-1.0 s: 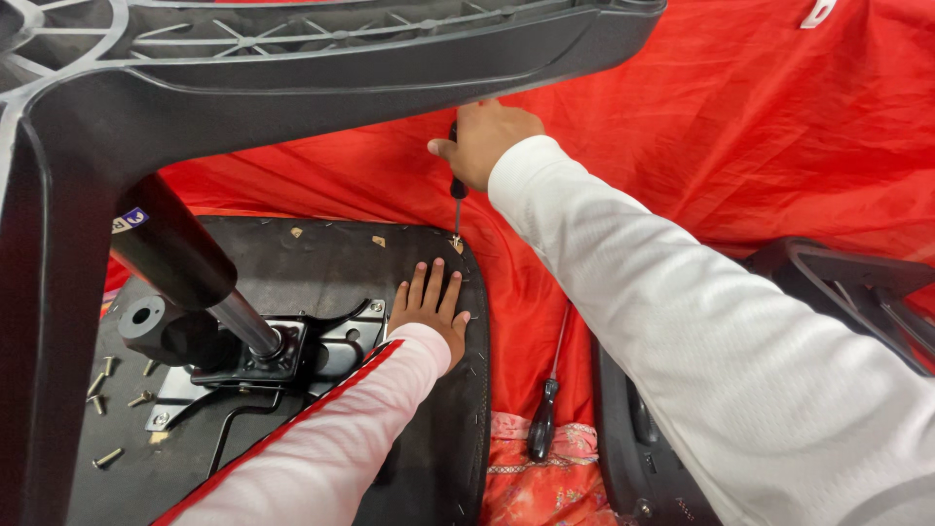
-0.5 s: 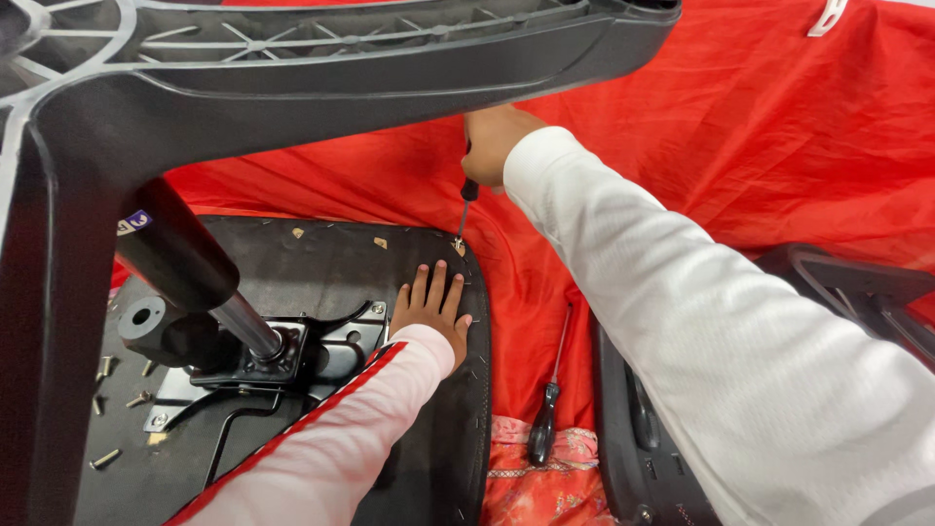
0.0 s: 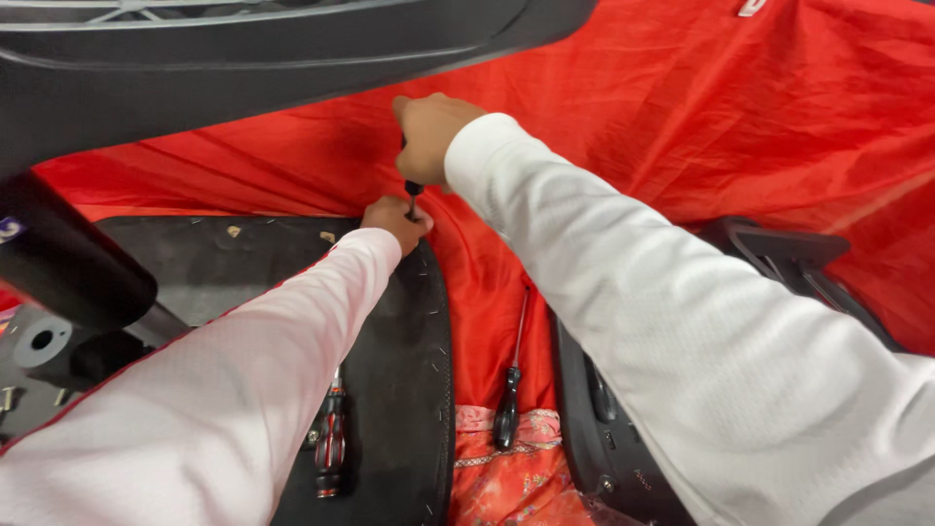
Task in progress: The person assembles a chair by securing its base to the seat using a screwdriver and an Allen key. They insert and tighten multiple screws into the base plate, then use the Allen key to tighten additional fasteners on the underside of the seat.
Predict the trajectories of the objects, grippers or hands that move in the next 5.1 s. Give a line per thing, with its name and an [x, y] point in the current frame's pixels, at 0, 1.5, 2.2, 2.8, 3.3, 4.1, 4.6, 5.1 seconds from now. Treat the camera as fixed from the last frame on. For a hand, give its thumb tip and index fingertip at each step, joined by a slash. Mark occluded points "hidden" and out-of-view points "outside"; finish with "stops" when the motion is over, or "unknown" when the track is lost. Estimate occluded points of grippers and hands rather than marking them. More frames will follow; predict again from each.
black-handled screwdriver: [413, 178] [444, 176] [430, 175] [426, 178] stops
left hand: [425, 223]/[421, 224] [445, 271]/[418, 213] [445, 291]/[415, 223] stops
right hand: [418, 157]/[420, 142] [450, 139]/[468, 137] [420, 150]/[441, 139] [403, 121]/[412, 112] [397, 122]/[402, 101] [411, 133]/[419, 116] [401, 115]/[405, 103] [398, 133]/[412, 117]

